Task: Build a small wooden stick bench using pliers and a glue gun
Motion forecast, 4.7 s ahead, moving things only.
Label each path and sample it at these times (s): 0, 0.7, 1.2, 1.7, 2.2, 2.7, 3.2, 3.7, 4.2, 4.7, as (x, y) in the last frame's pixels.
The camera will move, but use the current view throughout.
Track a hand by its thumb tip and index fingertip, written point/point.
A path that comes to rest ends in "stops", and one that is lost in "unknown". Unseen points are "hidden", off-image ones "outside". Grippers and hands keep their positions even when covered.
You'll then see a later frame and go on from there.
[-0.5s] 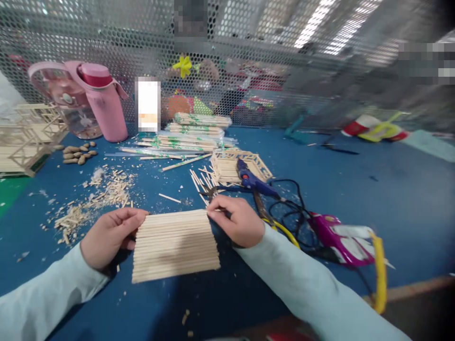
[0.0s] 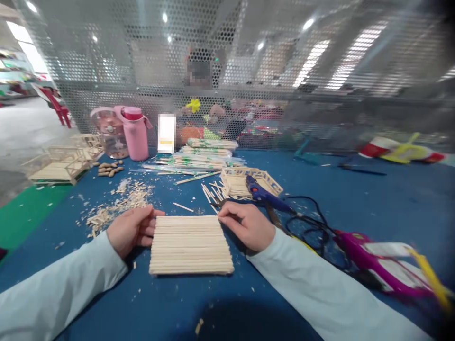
thin wooden stick: hidden hidden (272, 173) (271, 194) (206, 199) (199, 204) (200, 201) (193, 209) (189, 216) (188, 216)
left hand: (155, 208)/(162, 216) (159, 215)/(160, 215) (153, 206)/(150, 195) (234, 213)/(229, 229) (171, 192)/(171, 202) (150, 188)/(152, 196) (155, 191)/(160, 198) (160, 200)/(146, 208) (161, 208)/(162, 217) (157, 204)/(158, 209)
right hand: (221, 216)/(219, 223) (221, 217)/(219, 223) (248, 191)/(250, 196) (243, 207)/(236, 207) (238, 203)/(228, 200) (230, 212)/(222, 211) (230, 211)/(222, 211) (227, 214)/(219, 214) (223, 215)/(217, 217) (220, 215)/(214, 218)

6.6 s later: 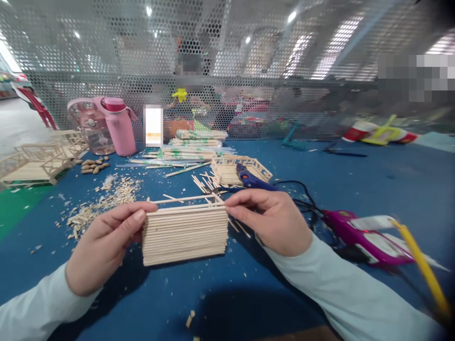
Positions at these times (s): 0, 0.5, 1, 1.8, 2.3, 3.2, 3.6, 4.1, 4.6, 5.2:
wooden stick bench panel: (186, 234) (180, 240) (176, 238) (181, 249) (179, 245) (190, 265) stops
thin wooden stick: (187, 210) (189, 211) (186, 215) (183, 208) (176, 212) (199, 205) (204, 195) (216, 191) (255, 239) (197, 161)
blue-handled cutting pliers: (216, 193) (216, 193) (216, 193) (216, 193) (216, 193) (216, 193) (216, 193) (234, 171) (228, 155) (262, 146)
left hand: (148, 213)/(155, 208) (152, 217)/(155, 212) (139, 210)/(157, 213) (149, 210)/(150, 207) (153, 217)/(156, 217) (197, 206)/(194, 219) (194, 200)/(191, 214) (202, 198)/(203, 211) (232, 231)/(226, 255) (194, 183)/(198, 194)
right hand: (227, 206)/(224, 208) (223, 209)/(223, 210) (222, 209)/(226, 208) (227, 205)/(220, 207) (209, 207)/(202, 209) (205, 207)/(196, 209) (237, 206)/(244, 206) (245, 183)/(248, 189) (247, 201)/(251, 197) (255, 217)/(225, 159)

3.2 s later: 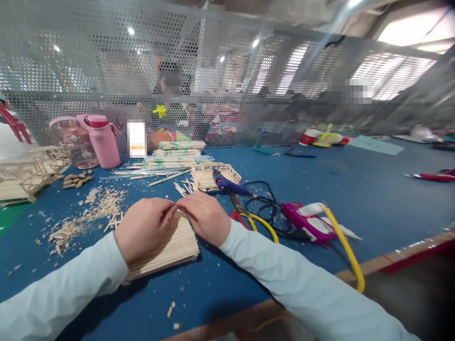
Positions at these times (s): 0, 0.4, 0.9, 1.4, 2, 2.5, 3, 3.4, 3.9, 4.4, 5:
thin wooden stick: (176, 207) (179, 197) (186, 193) (212, 226) (167, 170) (174, 181) (175, 193) (175, 199) (175, 205) (160, 208) (158, 214)
blue-handled cutting pliers: (193, 197) (193, 197) (205, 176) (193, 164) (218, 155) (183, 195) (181, 201) (194, 182) (193, 199) hidden hidden
left hand: (174, 207)/(173, 220) (170, 202)/(169, 215) (174, 199)/(177, 211) (194, 221)/(192, 241) (165, 187)/(171, 197) (170, 190)/(167, 212) (175, 198)/(176, 212) (173, 196)/(170, 210) (165, 203)/(178, 181) (135, 200)/(139, 191) (136, 220)/(141, 219)
right hand: (180, 208)/(174, 210) (209, 205)/(215, 205) (213, 185)/(216, 190) (205, 198)/(211, 195) (215, 210)/(192, 167) (206, 222)/(179, 187) (191, 215)/(181, 187) (204, 204)/(187, 183) (189, 203)/(194, 184) (184, 204)/(182, 209) (180, 206)/(174, 209)

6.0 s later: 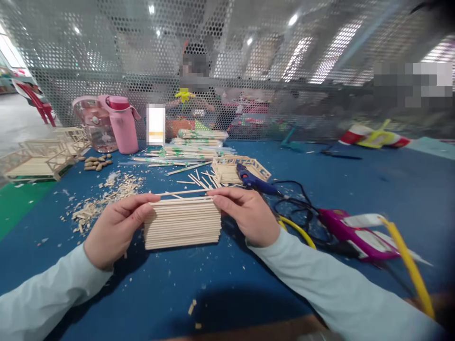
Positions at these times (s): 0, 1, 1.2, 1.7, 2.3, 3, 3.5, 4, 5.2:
wooden stick bench panel: (183, 224) (182, 226) (184, 227) (184, 228) (180, 239) (185, 239) stops
left hand: (154, 204)/(160, 200) (153, 201)/(157, 199) (151, 202)/(154, 200) (155, 204)/(156, 203) (155, 207)/(160, 205) (169, 234)/(171, 204) (190, 264)/(186, 220) (192, 275)/(188, 223) (180, 201)/(179, 211)
right hand: (213, 197)/(205, 195) (211, 196)/(204, 194) (222, 191)/(205, 193) (215, 200)/(205, 197) (211, 198)/(204, 200) (207, 210)/(204, 208) (216, 205)/(207, 186) (193, 241)/(186, 209) (262, 186)/(257, 180)

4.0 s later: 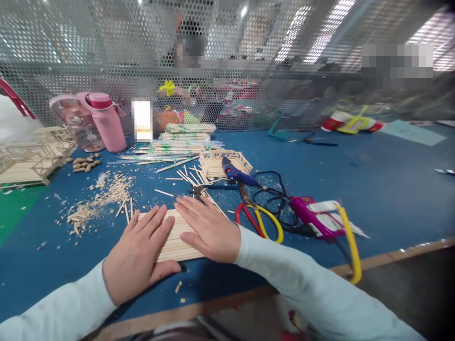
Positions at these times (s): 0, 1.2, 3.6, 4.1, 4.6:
blue hot glue gun: (237, 174) (235, 172) (219, 180) (216, 174) (213, 167)
left hand: (178, 262)/(174, 219) (166, 200)/(167, 208) unknown
right hand: (178, 235)/(173, 206) (243, 179)/(240, 173) (227, 181)/(228, 187) unknown

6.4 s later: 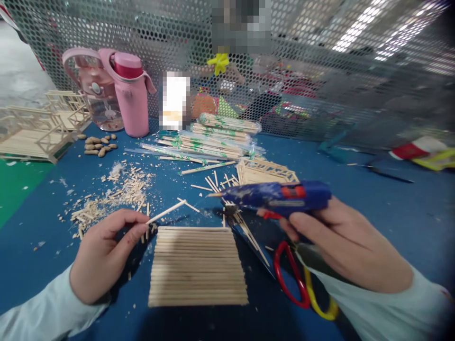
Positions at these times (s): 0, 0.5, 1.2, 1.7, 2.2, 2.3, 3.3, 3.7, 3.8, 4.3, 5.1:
wooden stick bench panel: (197, 265) (197, 265) (197, 265) (197, 265) (197, 265) (197, 265) (197, 265) (197, 265) (197, 265) (212, 262) (217, 255)
thin wooden stick: (166, 212) (212, 231) (213, 231) hidden hidden hidden hidden hidden hidden hidden hidden
blue hot glue gun: (279, 197) (295, 191) (293, 192) (272, 188) (280, 198) stops
left hand: (148, 224)/(150, 222) (191, 237)/(194, 236) (199, 236)/(198, 235) (144, 210)/(145, 200) (170, 242)/(161, 220) (171, 241)/(161, 220) (156, 250)/(166, 224) (170, 222)/(171, 212) (193, 216)/(189, 220) (223, 236)/(204, 233) (208, 261)/(203, 233)
right hand: (284, 208)/(271, 209) (292, 196)/(286, 178) (291, 196)/(286, 179) (278, 197)/(270, 181) (204, 303)/(197, 230) (184, 317)/(184, 232) (191, 292)/(184, 232) (285, 230)/(266, 235) (280, 226)/(265, 247) (343, 216)/(282, 221) (233, 266)/(235, 217)

